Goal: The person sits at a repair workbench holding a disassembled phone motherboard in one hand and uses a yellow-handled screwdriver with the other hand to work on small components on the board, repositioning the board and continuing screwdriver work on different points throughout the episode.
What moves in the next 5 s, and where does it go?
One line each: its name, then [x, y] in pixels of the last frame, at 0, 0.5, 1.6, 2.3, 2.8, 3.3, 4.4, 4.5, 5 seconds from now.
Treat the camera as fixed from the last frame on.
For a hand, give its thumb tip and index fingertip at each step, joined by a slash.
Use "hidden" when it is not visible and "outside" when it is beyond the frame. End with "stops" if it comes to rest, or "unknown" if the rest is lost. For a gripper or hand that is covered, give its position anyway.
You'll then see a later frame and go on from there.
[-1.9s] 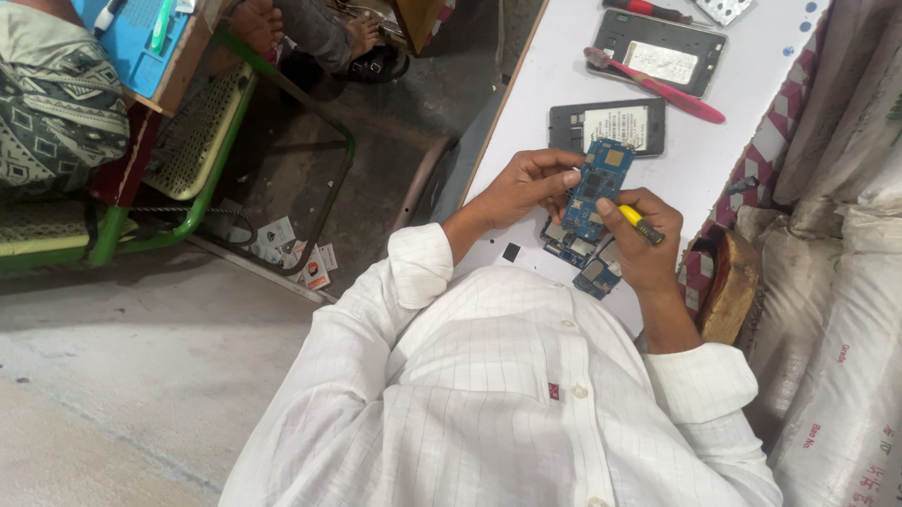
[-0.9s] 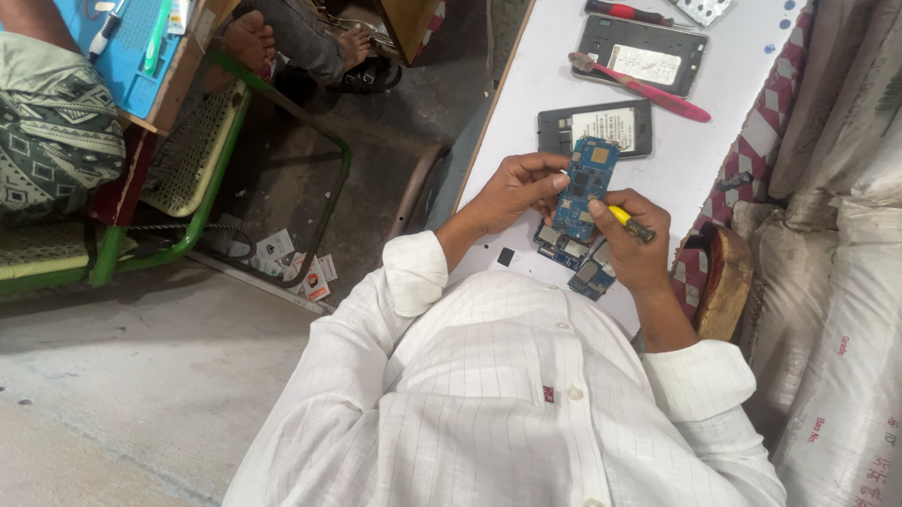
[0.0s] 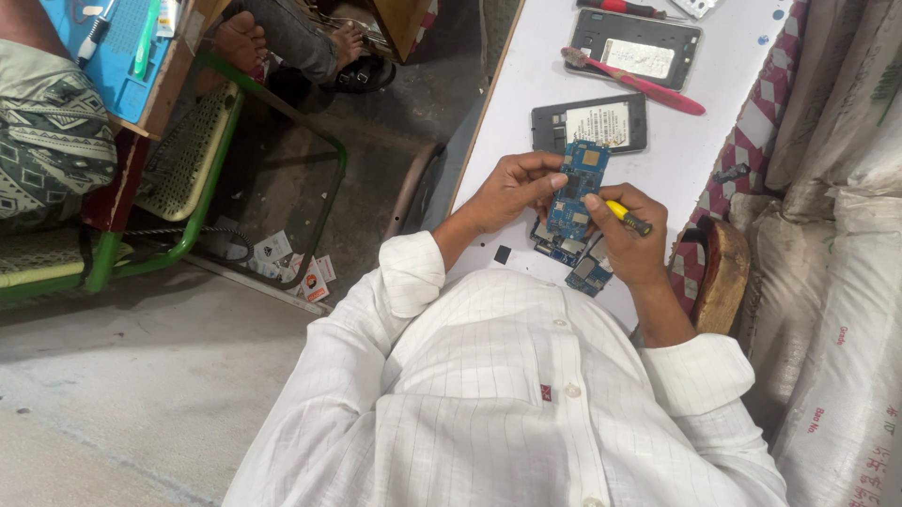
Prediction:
blue phone motherboard: [578, 189] [579, 189] [568, 170] [574, 173] [576, 170] [578, 176] [577, 169] stops
yellow-handled screwdriver: [617, 210] [619, 210] [616, 223] [634, 213] [635, 212] [614, 220] [600, 226] [600, 224] [598, 232]
left hand: [561, 178]/[576, 168] [562, 183]/[575, 171] [549, 166]/[560, 156] [557, 164]/[565, 157] [559, 163]/[566, 157] [563, 171]/[569, 162] [562, 164]/[567, 154] [564, 165]/[568, 155] [554, 165]/[560, 155]
right hand: [590, 201]/[586, 201] [592, 199]/[590, 199] [603, 212]/[597, 193] [618, 201]/[608, 189] [619, 200]/[609, 187] [601, 207]/[596, 189] [587, 214]/[584, 199] [588, 214]/[585, 197] [585, 219]/[580, 204]

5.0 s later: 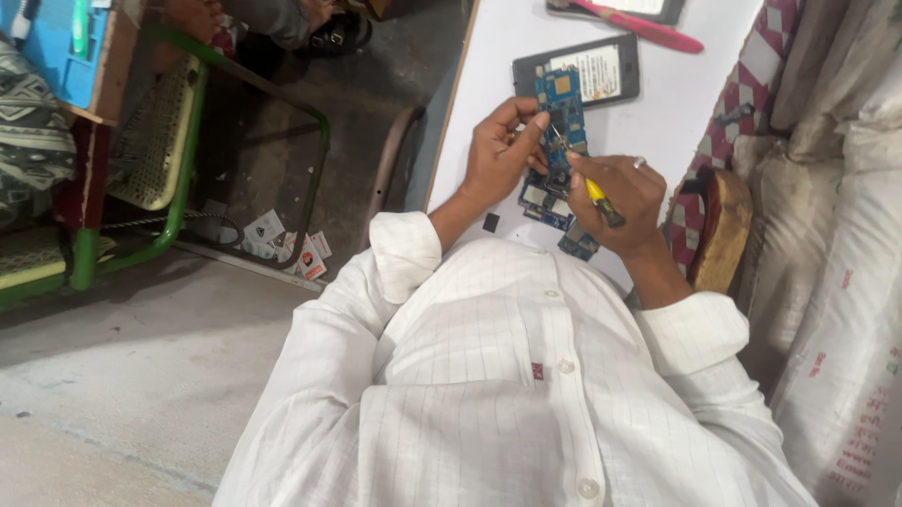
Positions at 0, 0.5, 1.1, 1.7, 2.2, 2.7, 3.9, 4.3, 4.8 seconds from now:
blue phone motherboard: [562, 121] [560, 122] [570, 136] [566, 124] [566, 125] [561, 125] [575, 142] [558, 109] [557, 118]
yellow-handled screwdriver: [592, 189] [589, 190] [613, 177] [620, 172] [615, 175] [643, 148] [616, 157] [614, 167] [614, 168]
left hand: [544, 120]/[550, 108] [540, 122]/[546, 110] [553, 129]/[561, 117] [549, 118]/[556, 106] [549, 118]/[555, 109] [544, 116]/[554, 108] [556, 137]/[569, 118] [540, 111]/[546, 99] [536, 116]/[546, 108]
right hand: [578, 176]/[572, 160] [577, 177]/[570, 161] [597, 164]/[589, 148] [606, 161]/[597, 144] [600, 164]/[589, 148] [624, 140]/[620, 125] [596, 146]/[594, 144] [601, 161]/[601, 141] [597, 160]/[592, 140]

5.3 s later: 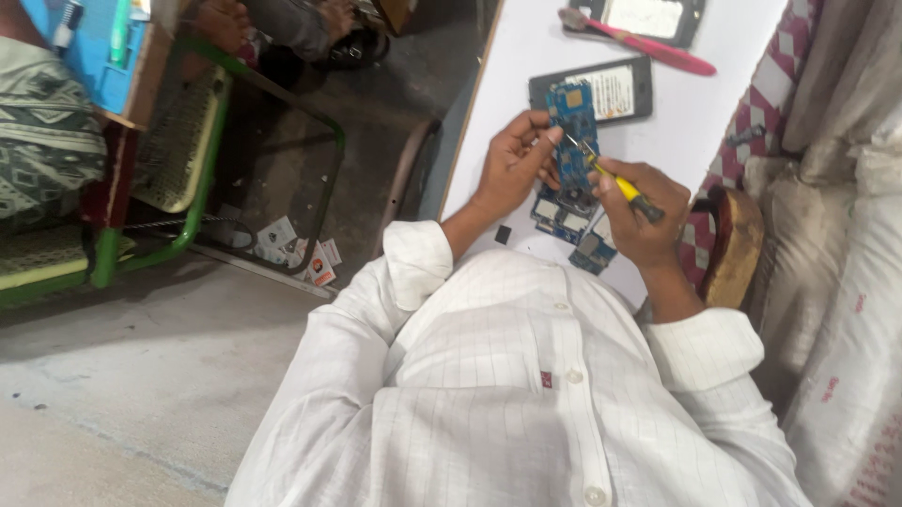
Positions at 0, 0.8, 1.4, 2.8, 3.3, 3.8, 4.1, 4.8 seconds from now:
blue phone motherboard: [574, 135] [583, 157] [588, 161] [572, 178] [585, 171] [594, 158] [587, 162] [548, 146]
yellow-handled screwdriver: [623, 186] [622, 176] [627, 181] [610, 199] [623, 190] [634, 180] [629, 183] [609, 185]
left hand: [556, 131]/[563, 121] [564, 146]/[580, 133] [494, 88]/[474, 97] unknown
right hand: [608, 177]/[602, 161] [600, 168]/[593, 163] [606, 170]/[598, 169] [589, 191]/[582, 191] [602, 180]/[594, 177] [612, 169]/[603, 167] [608, 172]/[601, 170] [585, 180]/[585, 167]

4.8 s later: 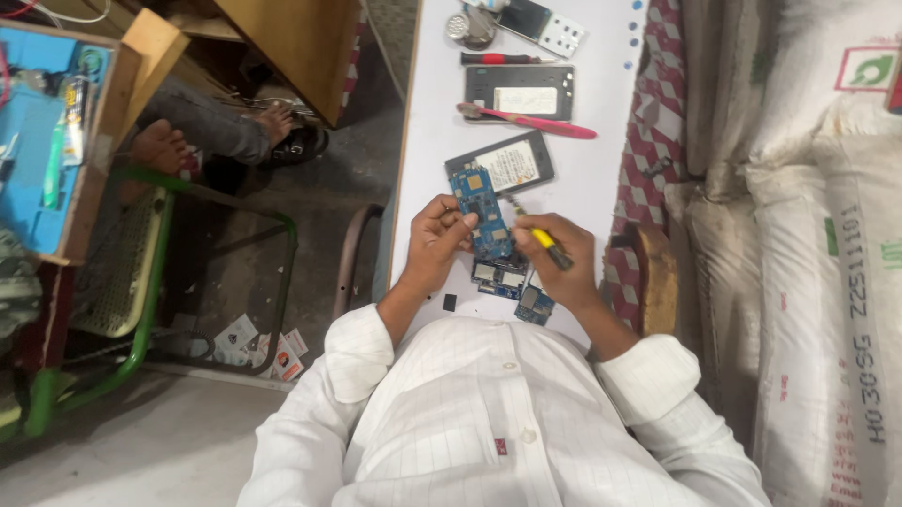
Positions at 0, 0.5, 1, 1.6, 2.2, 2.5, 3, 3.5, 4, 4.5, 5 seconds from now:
blue phone motherboard: [482, 211] [493, 206] [495, 210] [507, 218] [498, 211] [500, 213] [499, 209] [500, 207] [506, 213] [512, 217] [513, 218]
yellow-handled screwdriver: [541, 237] [544, 250] [563, 242] [559, 241] [558, 240] [555, 240] [552, 242] [563, 237] stops
left hand: [476, 218]/[475, 210] [483, 211]/[488, 198] [484, 210]/[490, 200] [496, 219]/[501, 207] [486, 214]/[492, 194] [485, 213]/[494, 199] [489, 207]/[495, 195] [487, 207]/[494, 195] [493, 212]/[499, 199] stops
right hand: [519, 236]/[517, 224] [525, 246]/[518, 226] [543, 233]/[535, 220] [539, 233]/[532, 218] [538, 232]/[532, 218] [535, 233]/[530, 219] [532, 236]/[526, 222] [543, 228]/[536, 216] [543, 227]/[536, 216] [541, 231]/[533, 220] [546, 227]/[539, 217]

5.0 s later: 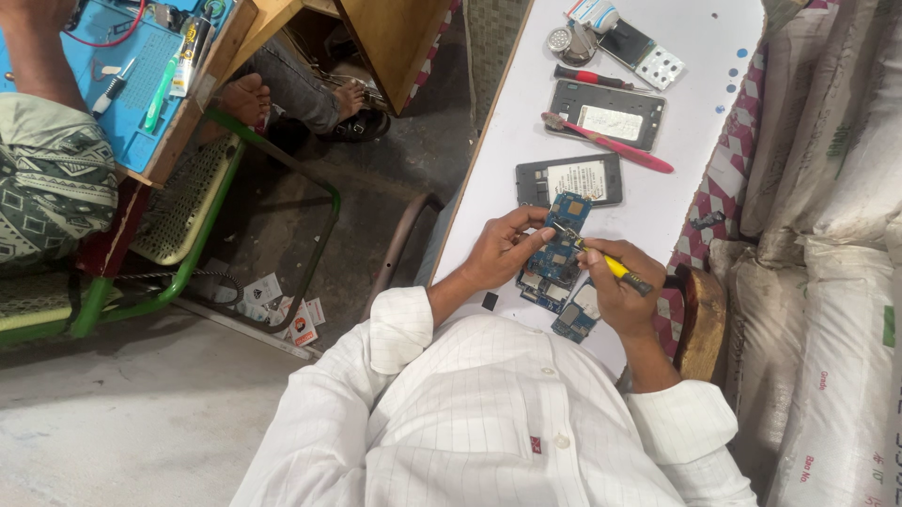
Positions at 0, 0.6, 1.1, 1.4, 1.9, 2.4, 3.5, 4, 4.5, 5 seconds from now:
blue phone motherboard: [561, 237] [550, 225] [549, 225] [551, 228] [546, 219] [547, 209] [552, 216] [552, 217] [561, 240] [564, 243]
yellow-handled screwdriver: [612, 265] [608, 267] [603, 271] [609, 267] [618, 266] [609, 263] [606, 265] [621, 263] [595, 257] [603, 260]
left hand: [547, 232]/[555, 218] [539, 221]/[547, 208] [539, 221]/[548, 210] [540, 226]/[548, 213] [536, 220]/[542, 207] [530, 217]/[539, 196] [538, 221]/[544, 198] [538, 221]/[544, 201] [542, 236]/[553, 217] [547, 238]/[560, 229]

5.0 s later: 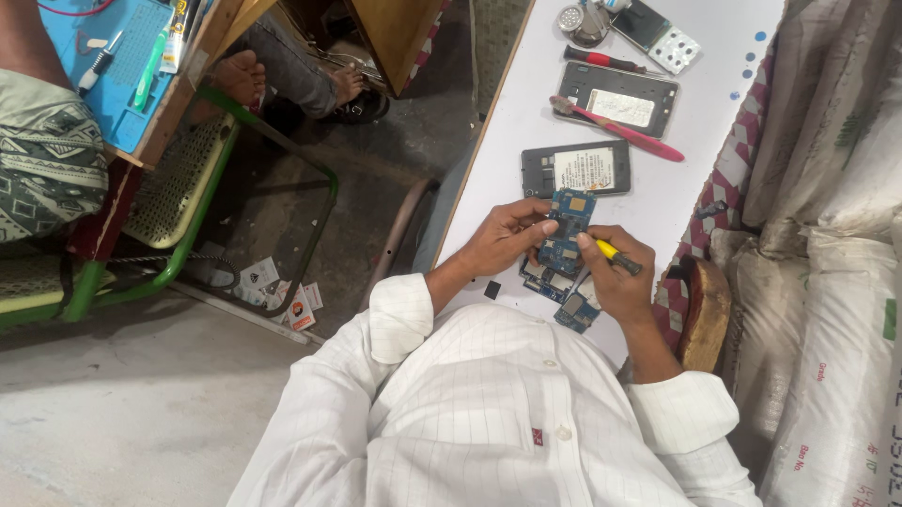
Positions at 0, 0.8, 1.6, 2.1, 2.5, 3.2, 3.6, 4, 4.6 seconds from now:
blue phone motherboard: [567, 231] [551, 212] [546, 206] [545, 205] [547, 207] [548, 196] stops
yellow-handled screwdriver: [606, 249] [607, 261] [614, 265] [618, 261] [618, 263] [611, 260] [597, 259] [612, 258] [607, 260]
left hand: [550, 225]/[563, 217] [537, 211]/[544, 194] [531, 207]/[537, 188] [530, 205]/[536, 186] [533, 206]/[536, 187] [535, 199]/[537, 179] [546, 209]/[538, 176] stops
right hand: [582, 240]/[579, 236] [592, 250]/[588, 231] [599, 248]/[591, 235] [603, 245]/[595, 233] [602, 250]/[593, 242] [594, 245]/[590, 233] [580, 246]/[584, 232] stops

